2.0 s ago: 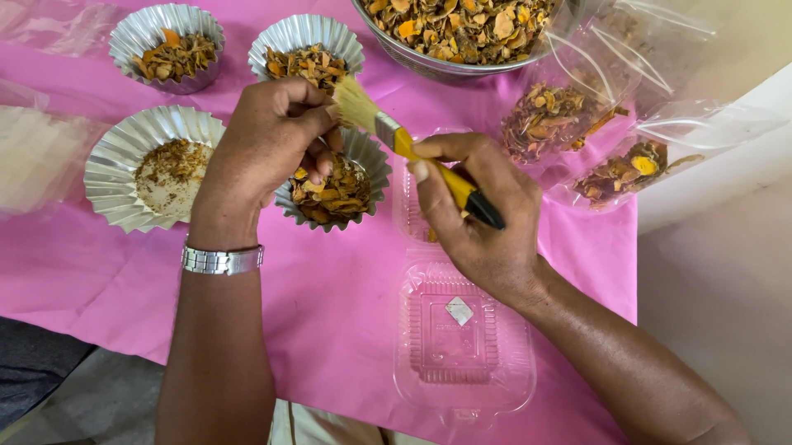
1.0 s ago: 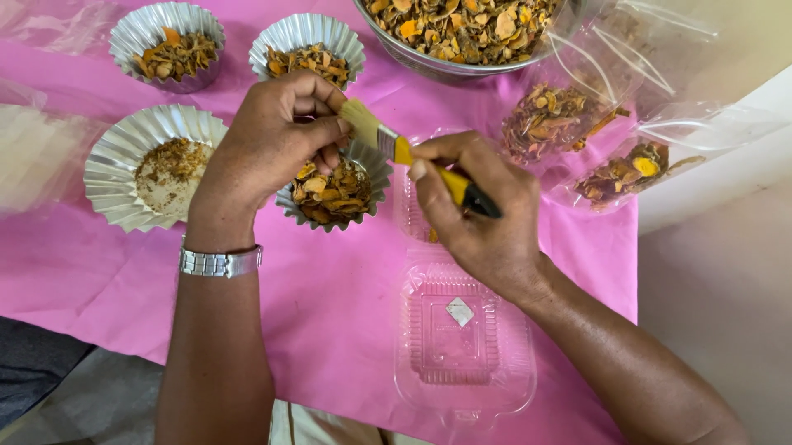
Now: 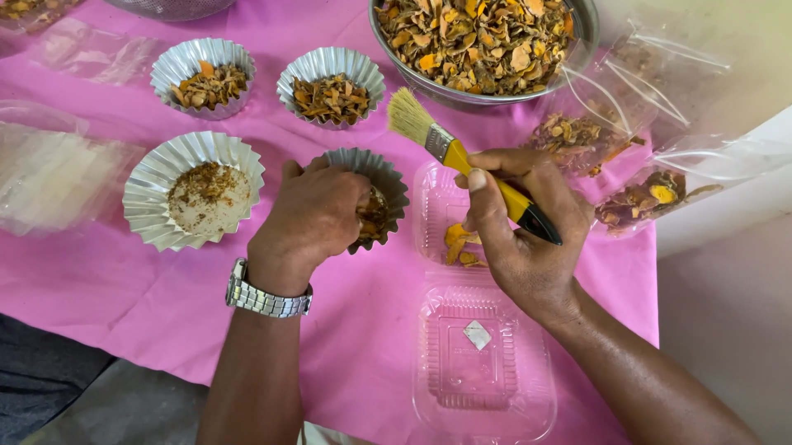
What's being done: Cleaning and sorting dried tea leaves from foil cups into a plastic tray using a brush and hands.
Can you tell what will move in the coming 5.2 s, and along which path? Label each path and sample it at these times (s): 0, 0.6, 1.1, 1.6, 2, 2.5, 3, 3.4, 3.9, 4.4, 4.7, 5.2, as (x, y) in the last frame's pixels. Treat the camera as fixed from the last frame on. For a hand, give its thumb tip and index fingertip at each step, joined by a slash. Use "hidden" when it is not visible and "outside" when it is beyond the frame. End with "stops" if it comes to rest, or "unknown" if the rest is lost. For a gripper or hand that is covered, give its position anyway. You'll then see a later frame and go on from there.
yellow-handled paintbrush: (465, 162) (445, 173) (424, 191) (422, 197) (431, 187) (446, 173) (501, 144) (475, 159) (443, 179) (427, 194) stops
thin tan dried slice: hidden (360, 202) (352, 180) (344, 149) (353, 152) (373, 153) (448, 191) hidden hidden hidden hidden hidden
small yellow dried slice: hidden hidden hidden hidden hidden hidden hidden hidden (355, 180) (354, 131) (356, 129) (366, 130)
left hand: (325, 217)/(344, 227) (359, 203)/(363, 207) (353, 183)/(357, 183) (340, 154)/(352, 163) (348, 149)/(355, 159) (365, 151)/(367, 147) (436, 184)/(448, 184) (361, 220)/(376, 212) (352, 175)/(356, 181) (352, 136)/(360, 140) (351, 133)/(354, 135) (364, 134)/(362, 135)
right hand: (479, 175)/(476, 167) (457, 185)/(454, 172) (432, 202)/(426, 188) (433, 212)/(428, 199) (448, 207)/(439, 193) (459, 192)/(454, 176) (519, 158)/(515, 151) (486, 170)/(483, 166) (451, 194)/(448, 180) (436, 208)/(429, 202) (433, 207)/(429, 200) (425, 209)/(420, 196)

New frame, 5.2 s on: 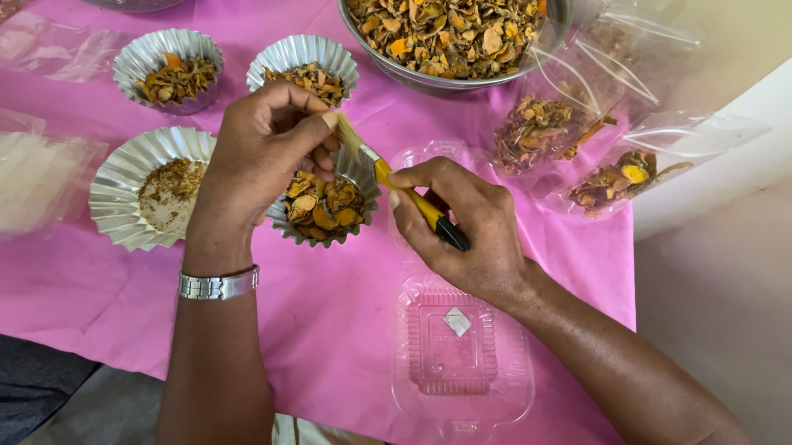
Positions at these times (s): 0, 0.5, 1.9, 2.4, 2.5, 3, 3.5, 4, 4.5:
yellow-handled paintbrush: (396, 182) (460, 128) (466, 136) (468, 135) (466, 134) (469, 126) (442, 138) (413, 174) (404, 184)
small yellow dried slice: (337, 117) (368, 142) (391, 280) (373, 292) (397, 267) hidden hidden hidden hidden
left hand: (335, 122)/(333, 123) (353, 135)/(357, 142) (386, 283)/(394, 261) (366, 298)/(359, 296) (387, 269)/(384, 272) (326, 177)/(337, 183) (320, 179)/(326, 180) (324, 140)/(323, 139) (319, 140)/(321, 139)
right hand: (398, 197)/(393, 183) (477, 146)/(475, 136) (473, 153)/(467, 144) (473, 151)/(466, 142) (470, 149)/(464, 140) (478, 142)/(470, 135) (448, 153)/(447, 143) (428, 181)/(419, 178) (418, 187)/(410, 189)

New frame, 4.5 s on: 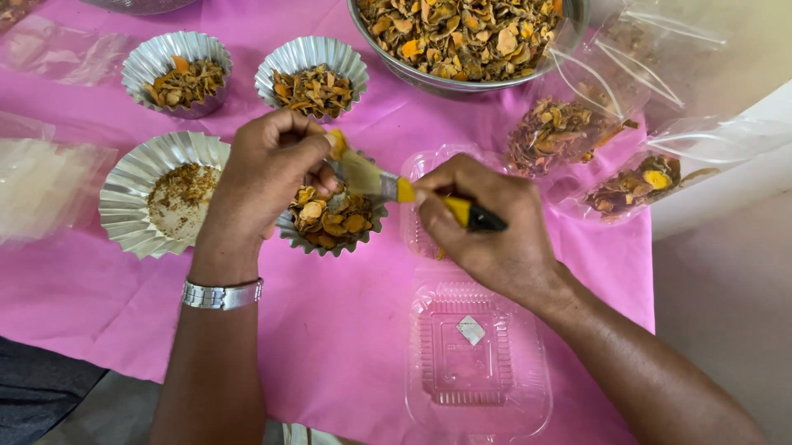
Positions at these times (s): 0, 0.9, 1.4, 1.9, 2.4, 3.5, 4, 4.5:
yellow-handled paintbrush: (416, 193) (486, 131) (457, 152) (413, 181) (416, 180) (431, 184) (458, 159) (496, 129)
golden dried slice: (337, 142) (462, 227) hidden hidden hidden hidden hidden hidden
orange-brown dried slice: hidden hidden hidden (348, 162) (328, 136) (340, 137) (364, 149) (421, 173)
left hand: (328, 147)/(330, 146) (395, 176)/(398, 176) (301, 186)/(322, 171) (331, 149)/(335, 153) (323, 133)/(322, 134) (340, 143)/(342, 133) (351, 150)/(354, 137) (411, 166)/(418, 168)
right hand: (431, 196)/(422, 198) (503, 142)/(504, 139) (470, 159)/(465, 155) (426, 196)/(418, 180) (424, 197)/(422, 182) (439, 185)/(436, 184) (467, 159)/(463, 163) (509, 135)/(506, 137)

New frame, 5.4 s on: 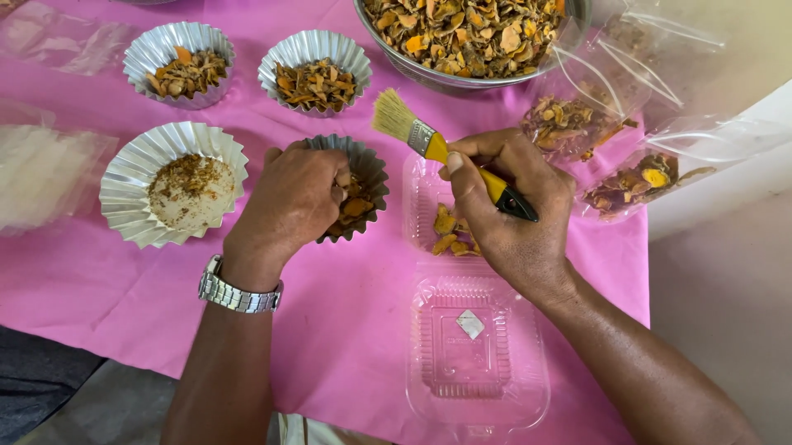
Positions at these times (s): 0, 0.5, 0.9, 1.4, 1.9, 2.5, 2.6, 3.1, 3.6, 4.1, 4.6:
yellow-handled paintbrush: (448, 153) (430, 165) (416, 183) (451, 150) (476, 135) (434, 165) (417, 179) (432, 174) (466, 146) (486, 135) (467, 144)
round pale orange dried slice: hidden hidden (340, 142) (355, 140) (485, 232) stops
ragged orange dried slice: hidden hidden hidden hidden hidden (349, 153) (349, 149) (349, 130) (357, 135) hidden hidden
left hand: (311, 196)/(329, 200) (347, 161)/(347, 157) (339, 145)/(341, 140) (338, 133)/(336, 138) (341, 158)/(353, 172) (339, 154)/(347, 157) (336, 142)/(345, 142) (337, 129)/(338, 134) (345, 134)/(348, 139) (432, 197)/(438, 187) (353, 212)/(355, 213)
right hand: (457, 157)/(455, 160) (435, 173)/(438, 165) (425, 192)/(421, 192) (466, 158)/(460, 156) (488, 140)/(488, 142) (443, 176)/(441, 167) (427, 191)/(423, 185) (443, 179)/(441, 180) (482, 149)/(477, 149) (503, 142)/(501, 138) (477, 148)/(475, 144)

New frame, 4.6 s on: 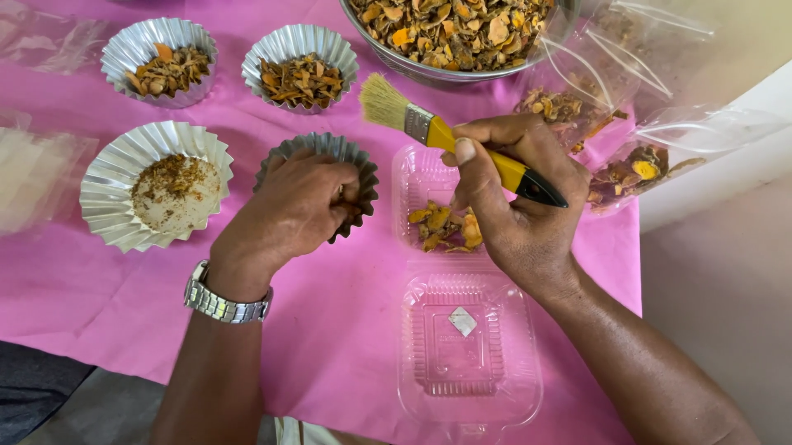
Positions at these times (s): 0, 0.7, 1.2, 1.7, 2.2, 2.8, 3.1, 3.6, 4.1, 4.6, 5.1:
yellow-handled paintbrush: (454, 140) (413, 178) (404, 178) (462, 136) (472, 132) (446, 147) (435, 156) (407, 181) (427, 161) (417, 169) (462, 139)
bright orange dried slice: hidden (326, 127) (321, 126) (347, 136) (480, 231) stops
oblong orange dried slice: hidden hidden hidden hidden hidden hidden (346, 167) (348, 131) (332, 135) (347, 137) (427, 191)
left hand: (343, 210)/(345, 212) (317, 124)/(311, 124) (318, 132)/(313, 131) (336, 131)/(329, 134) (324, 143)/(331, 148) (298, 196)/(316, 202) (321, 169)/(332, 170) (320, 141)/(324, 138) (316, 139)/(321, 140) (327, 141)/(328, 141) (432, 187)/(436, 194)
right hand: (464, 144)/(462, 140) (423, 185)/(418, 184) (412, 190)/(409, 180) (485, 140)/(477, 139) (487, 138)/(486, 134) (456, 150)/(457, 147) (446, 158)/(446, 151) (414, 189)/(411, 183) (438, 170)/(436, 161) (423, 175)/(422, 166) (474, 148)/(474, 141)

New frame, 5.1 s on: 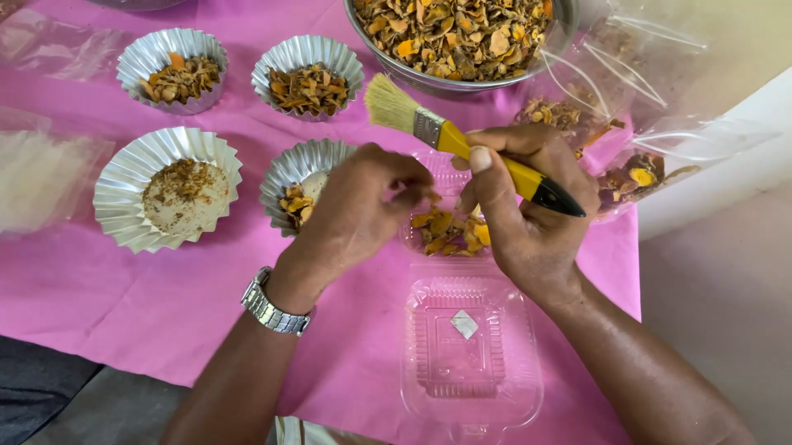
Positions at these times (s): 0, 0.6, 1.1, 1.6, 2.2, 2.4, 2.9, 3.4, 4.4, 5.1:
yellow-handled paintbrush: (467, 145) (457, 153) (432, 166) (418, 179) (429, 168) (449, 159) (459, 152) (436, 167) (418, 179) (442, 162)
small amber dried slice: hidden hidden hidden hidden hidden hidden hidden hidden (337, 137) (398, 166)
left hand: (437, 191)/(440, 198) (326, 201)/(318, 203) (333, 155)/(338, 157) (327, 137)/(331, 132) (331, 129)/(334, 135) (324, 126)/(328, 127) (376, 173)/(384, 169) (315, 191)/(323, 191) (331, 140)/(330, 124) (395, 162)/(391, 160)
right hand: (478, 153)/(478, 147) (469, 158)/(467, 151) (440, 175)/(437, 159) (432, 198)/(426, 184) (439, 178)/(437, 168) (474, 173)/(468, 161) (481, 166)/(478, 155) (460, 176)/(448, 164) (434, 188)/(423, 182) (451, 168)/(447, 159)

